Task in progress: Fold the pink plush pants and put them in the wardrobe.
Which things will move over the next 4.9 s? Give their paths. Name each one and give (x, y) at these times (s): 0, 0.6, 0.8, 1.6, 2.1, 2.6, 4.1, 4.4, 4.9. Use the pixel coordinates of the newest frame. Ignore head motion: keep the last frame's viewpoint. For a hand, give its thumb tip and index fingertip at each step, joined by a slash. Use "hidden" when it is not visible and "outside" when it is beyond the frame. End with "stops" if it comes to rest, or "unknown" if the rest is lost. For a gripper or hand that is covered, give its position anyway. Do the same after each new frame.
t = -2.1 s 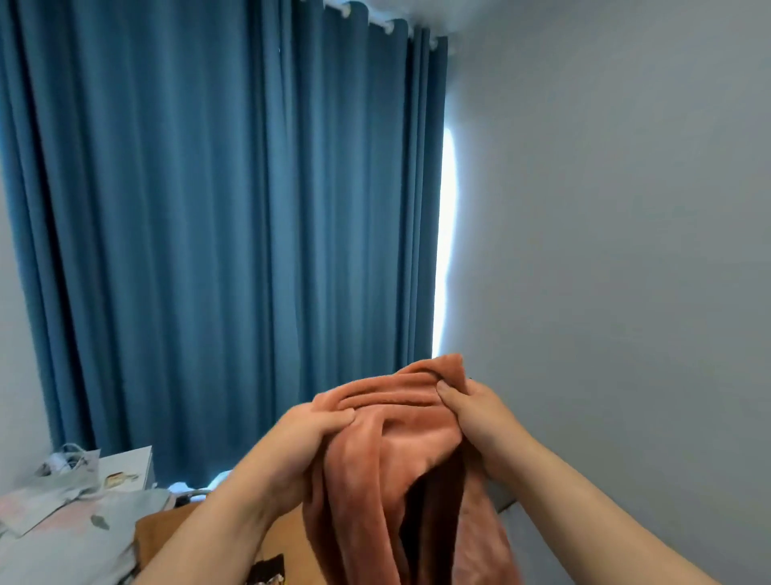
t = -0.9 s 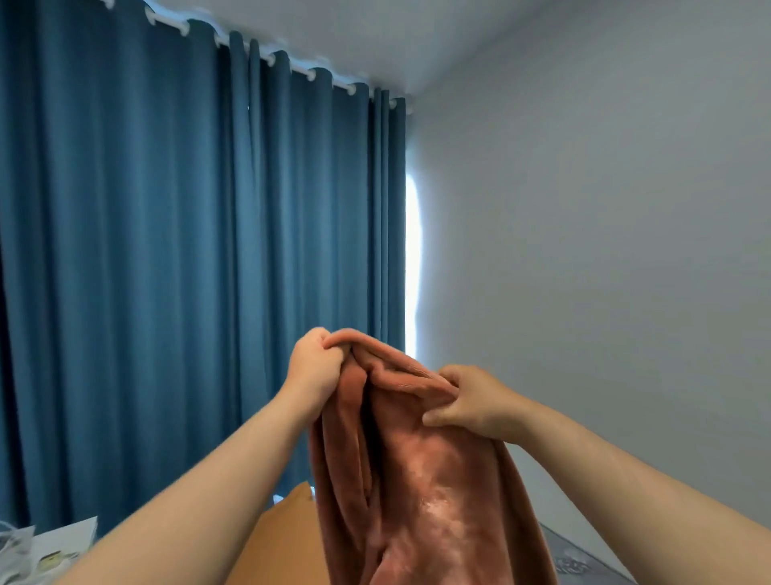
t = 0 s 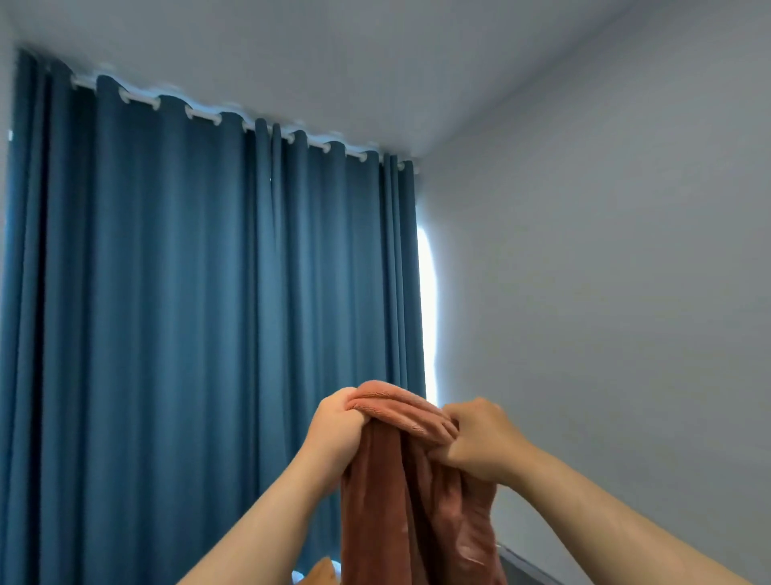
pink plush pants: (416, 482) (437, 464) (413, 453) (429, 433) (408, 411) (428, 423) outside outside outside
left hand: (374, 409)/(390, 401) (403, 395)/(414, 389) (382, 361)/(403, 350) (305, 354)/(310, 369) (348, 333)/(342, 328) (405, 374)/(409, 353) outside outside outside
right hand: (432, 449)/(446, 439) (437, 423)/(444, 372) (457, 515)/(451, 509) (513, 345)/(491, 337) (461, 336)/(457, 321) (423, 349)/(422, 330) outside/(693, 580) outside outside

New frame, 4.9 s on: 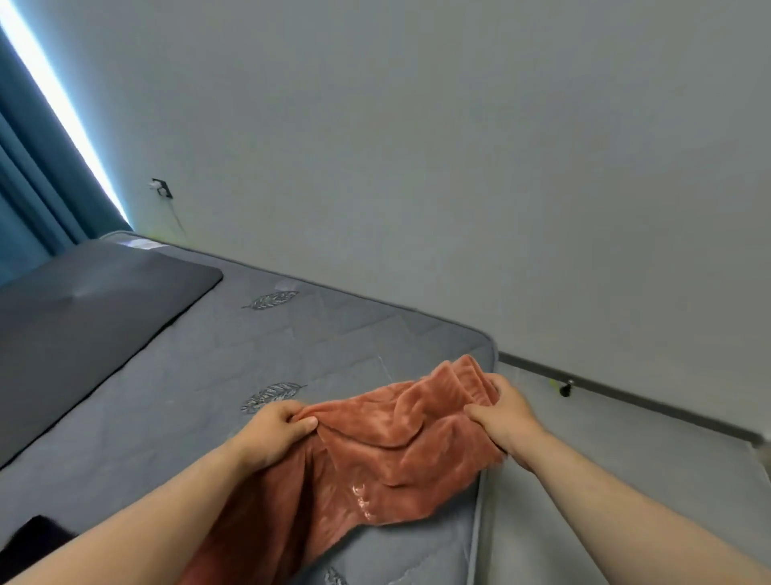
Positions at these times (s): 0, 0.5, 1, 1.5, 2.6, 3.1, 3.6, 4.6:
pink plush pants: (349, 470) (432, 420) (330, 481) (283, 528) (270, 507) (247, 510) (251, 495) (249, 502)
left hand: (310, 426)/(306, 436) (413, 403)/(396, 391) (295, 533)/(310, 517) outside outside (54, 584)/outside (63, 578)/(95, 576) (89, 564)/(94, 560)
right hand: (467, 412)/(467, 386) (499, 367)/(499, 350) (409, 406)/(407, 379) (321, 488)/(301, 465) (232, 541)/(222, 511) (256, 526)/(254, 487) outside/(136, 542) (166, 536)/(160, 529)

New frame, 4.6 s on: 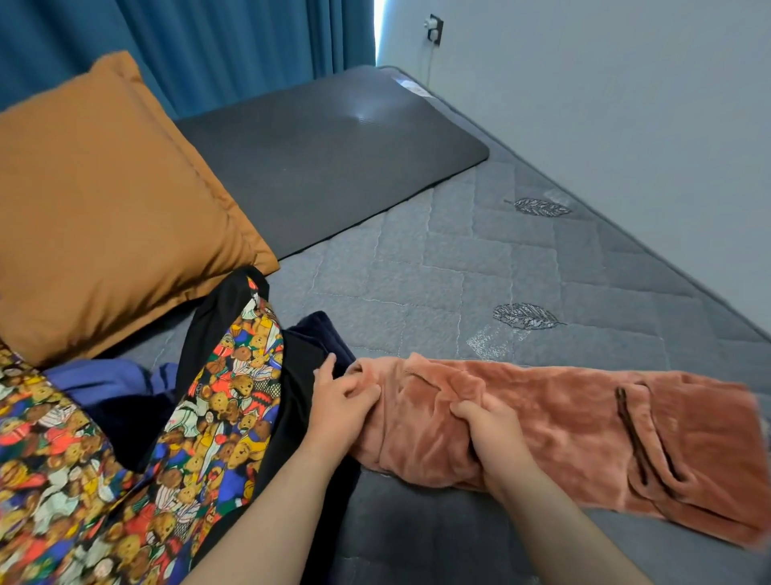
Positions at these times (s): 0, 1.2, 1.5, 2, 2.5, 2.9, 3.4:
pink plush pants: (554, 437) (508, 443) (545, 438) (614, 440) (575, 442) (581, 441) (605, 430)
left hand: (374, 386)/(378, 386) (322, 392)/(338, 372) (349, 388)/(384, 394) (549, 474)/(529, 415) (492, 410)/(458, 379) (651, 469)/(628, 416) (531, 358)/(583, 392)
right hand: (449, 409)/(443, 398) (325, 406)/(312, 382) (393, 428)/(396, 396) (600, 429)/(607, 403) (711, 464)/(717, 456) (708, 436)/(699, 435) (623, 429)/(615, 357)

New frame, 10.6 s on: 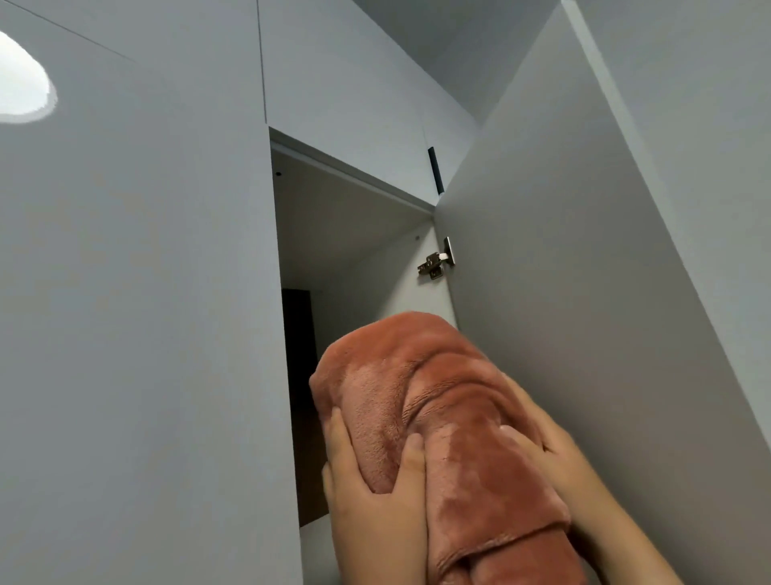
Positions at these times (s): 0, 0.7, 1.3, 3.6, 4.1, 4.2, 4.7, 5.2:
pink plush pants: hidden (420, 506) (360, 529) (318, 499) (313, 510) stops

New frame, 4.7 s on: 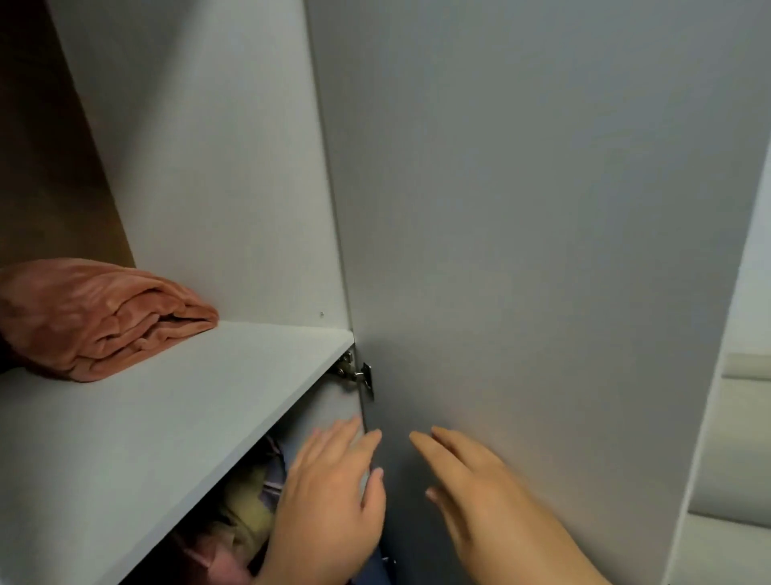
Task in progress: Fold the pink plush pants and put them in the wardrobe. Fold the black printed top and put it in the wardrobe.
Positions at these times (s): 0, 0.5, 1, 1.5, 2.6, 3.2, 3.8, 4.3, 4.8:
left hand: (377, 492)/(380, 452) outside/(467, 546) outside unknown
right hand: (413, 497)/(392, 432) outside unknown

